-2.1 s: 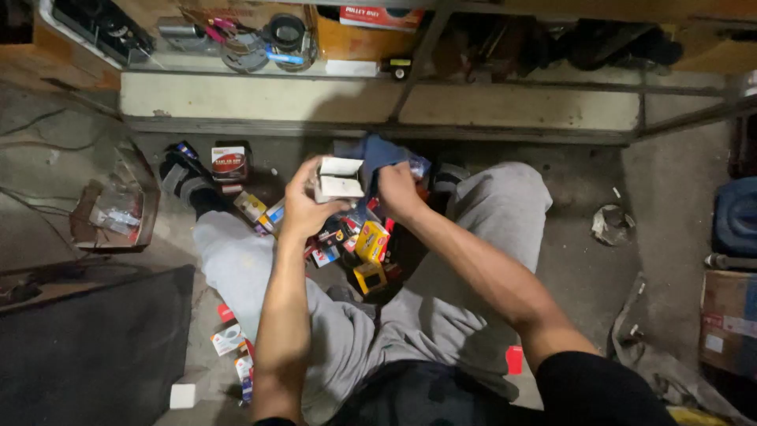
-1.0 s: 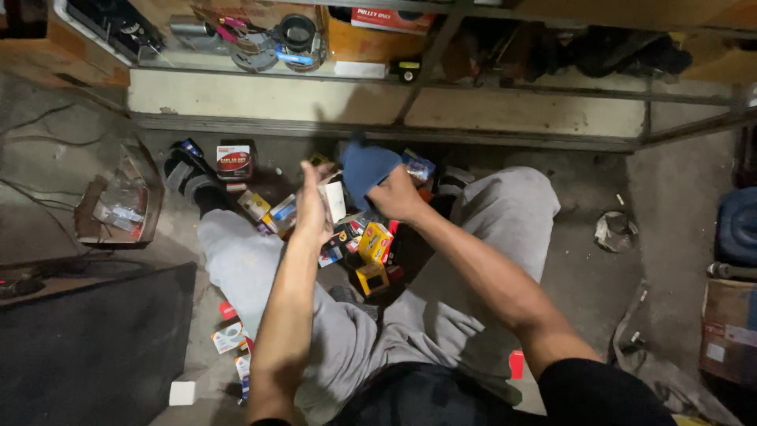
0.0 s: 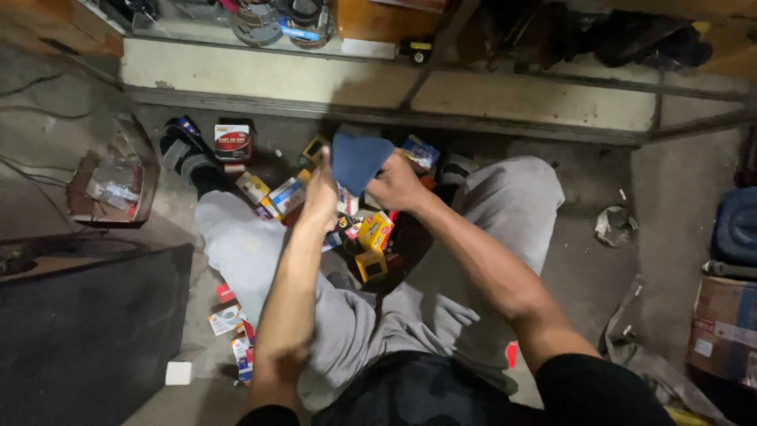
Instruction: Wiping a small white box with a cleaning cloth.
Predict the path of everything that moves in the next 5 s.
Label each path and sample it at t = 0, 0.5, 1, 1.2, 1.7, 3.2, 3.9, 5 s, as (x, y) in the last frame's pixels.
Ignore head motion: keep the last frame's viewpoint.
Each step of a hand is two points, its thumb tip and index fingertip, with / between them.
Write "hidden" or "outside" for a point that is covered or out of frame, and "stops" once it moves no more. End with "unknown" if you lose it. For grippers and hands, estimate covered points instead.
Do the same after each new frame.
white carton with red and blue print: (342, 193) (326, 154) (333, 154) (313, 144) (328, 157) (315, 152) (320, 161) (327, 164)
blue cleaning cloth: (358, 160) (382, 141) (366, 130) (368, 134) (373, 142) (339, 150) (340, 181) (347, 206)
left hand: (323, 150)/(346, 158) (278, 144)/(313, 130) (333, 154)/(321, 130) (301, 149)/(297, 132) (328, 159)/(325, 144) (330, 153)/(309, 139) (338, 164)/(315, 147) (348, 176)/(303, 132)
right hand: (351, 176)/(347, 168) (367, 158)/(370, 147) (364, 150)/(372, 145) (368, 144)/(368, 129) (395, 135)/(382, 125) (348, 141)/(333, 149) (344, 137)/(324, 149) (352, 150)/(329, 159)

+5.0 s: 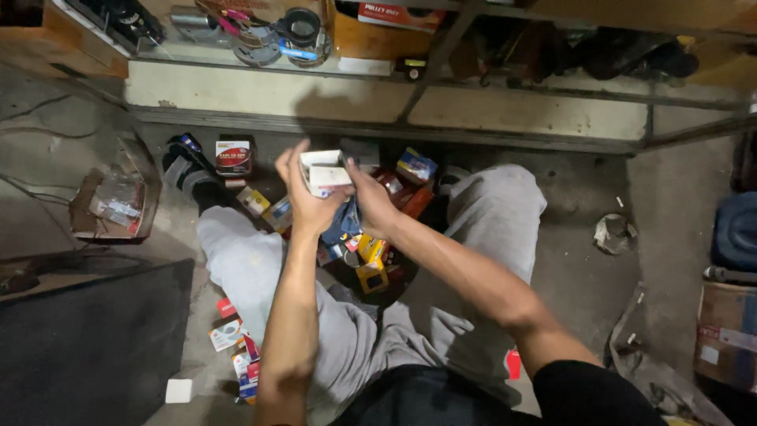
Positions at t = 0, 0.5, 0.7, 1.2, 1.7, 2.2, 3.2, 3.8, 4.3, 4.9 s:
white carton with red and blue print: (326, 174) (333, 171) (337, 173) (331, 158) (317, 159) (339, 174) (348, 164) (338, 157) stops
blue cleaning cloth: (345, 215) (361, 172) (358, 181) (356, 193) (357, 195) (363, 151) (379, 168) (373, 180) (368, 174) (366, 175)
left hand: (347, 186)/(304, 143) (349, 183)/(312, 144) (348, 185)/(310, 144) (344, 175)/(305, 143) (317, 171)/(293, 132) (354, 183)/(322, 149) (356, 178)/(334, 138) (354, 165)/(314, 139) (359, 175)/(312, 152) (324, 157)/(300, 134)
right hand: (352, 161)/(329, 169) (371, 142)/(334, 150) (374, 139)/(328, 156) (360, 148)/(349, 159) (364, 155)/(336, 171) (372, 160)/(358, 159) (378, 175)/(359, 175) (373, 185)/(359, 173) (373, 173)/(348, 171) (382, 143)/(343, 146)

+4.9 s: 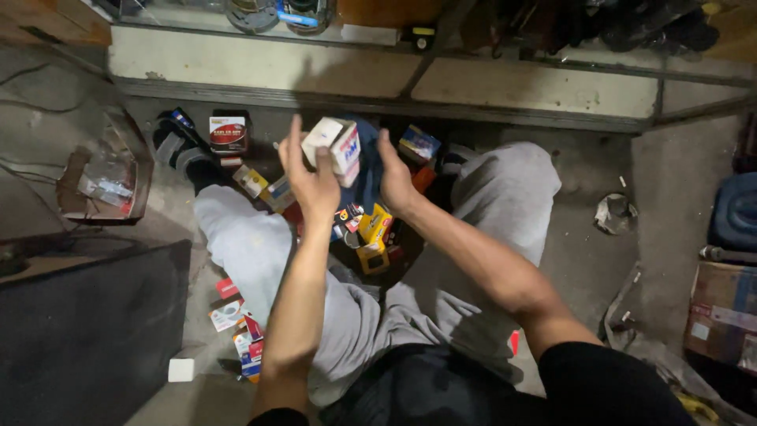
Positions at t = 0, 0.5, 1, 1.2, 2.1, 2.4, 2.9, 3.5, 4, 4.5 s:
white carton with red and blue print: (334, 149) (326, 152) (349, 159) (332, 149) (332, 148) (330, 137) (347, 158) (318, 140) (320, 158) (334, 155)
blue cleaning cloth: (365, 163) (360, 165) (365, 144) (359, 181) (355, 178) (359, 174) (369, 171) (352, 177) (361, 156) (365, 146)
left hand: (321, 144)/(296, 119) (342, 156)/(295, 130) (367, 167)/(341, 145) (342, 153)/(318, 135) (341, 153)/(319, 132) (341, 145)/(315, 128) (354, 166)/(335, 140) (320, 147)/(303, 120) (310, 154)/(307, 126) (314, 147)/(324, 141)
right hand: (384, 130)/(342, 133) (374, 143)/(346, 158) (391, 136)/(351, 142) (376, 147)/(343, 147) (372, 114)/(328, 129) (378, 118)/(330, 137) (382, 113)/(334, 134) (381, 118)/(324, 147) (363, 142)/(343, 148) (362, 153)/(343, 156)

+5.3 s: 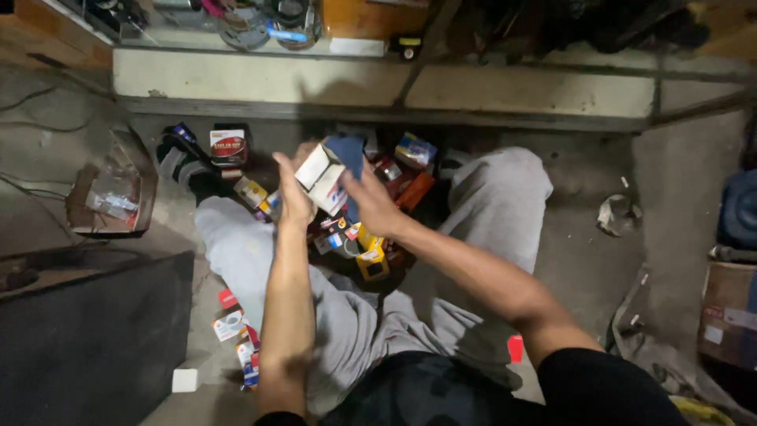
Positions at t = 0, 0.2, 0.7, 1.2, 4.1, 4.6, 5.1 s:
white carton with red and blue print: (323, 179) (320, 179) (307, 162) (295, 185) hidden hidden hidden
blue cleaning cloth: (348, 161) (345, 168) (334, 177) (334, 206) (314, 209) (295, 229) (301, 126)
left hand: (273, 154)/(323, 146) (268, 154)/(313, 148) (317, 168)/(292, 141) (285, 188)/(287, 161) (298, 177)/(293, 176) (299, 187)/(294, 184) (258, 95)/(285, 77)
right hand: (346, 175)/(336, 152) (330, 184)/(327, 169) (338, 155)/(319, 166) (339, 154)/(319, 163) unknown

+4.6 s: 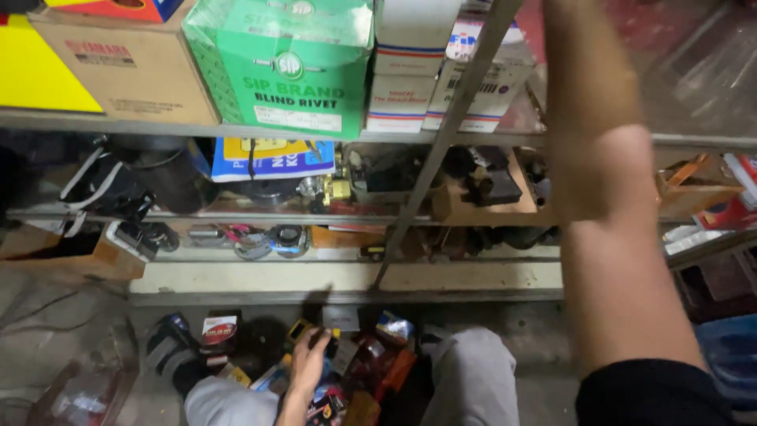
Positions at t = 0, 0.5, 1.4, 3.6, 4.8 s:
blue cleaning cloth: (322, 374) (328, 285) (364, 295) hidden (307, 304)
plain white small box: hidden outside outside outside (180, 333)
left hand: (326, 331)/(323, 327) (294, 265)/(316, 247) (348, 304)/(345, 295) outside (261, 306)/(249, 289)

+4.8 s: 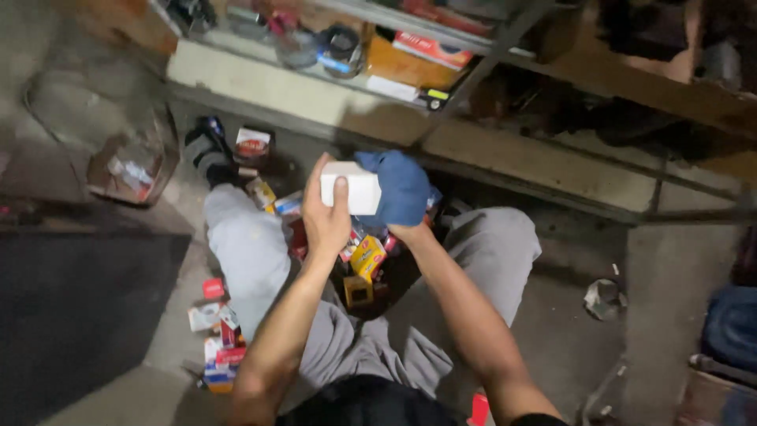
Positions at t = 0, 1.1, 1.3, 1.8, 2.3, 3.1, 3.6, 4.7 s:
blue cleaning cloth: (396, 187) (386, 178) (397, 177) (389, 158) (384, 158) (384, 167) (388, 167) (388, 185)
plain white small box: (351, 189) (438, 159) (448, 186) (453, 220) (444, 191) (426, 195) (425, 198) (395, 203)
left hand: (342, 177)/(326, 155) (363, 172)/(342, 143) (386, 191)/(362, 143) (364, 243)/(361, 157) (366, 214)/(350, 164) (362, 208)/(335, 163) (366, 214)/(339, 177) (331, 200)/(332, 189)
right hand: (362, 187)/(372, 163) (358, 179)/(362, 156) (366, 179)/(373, 154) (384, 146)/(377, 155) (370, 156)/(358, 144) (377, 152)/(362, 133) (385, 158)/(364, 158) (362, 199)/(364, 170)

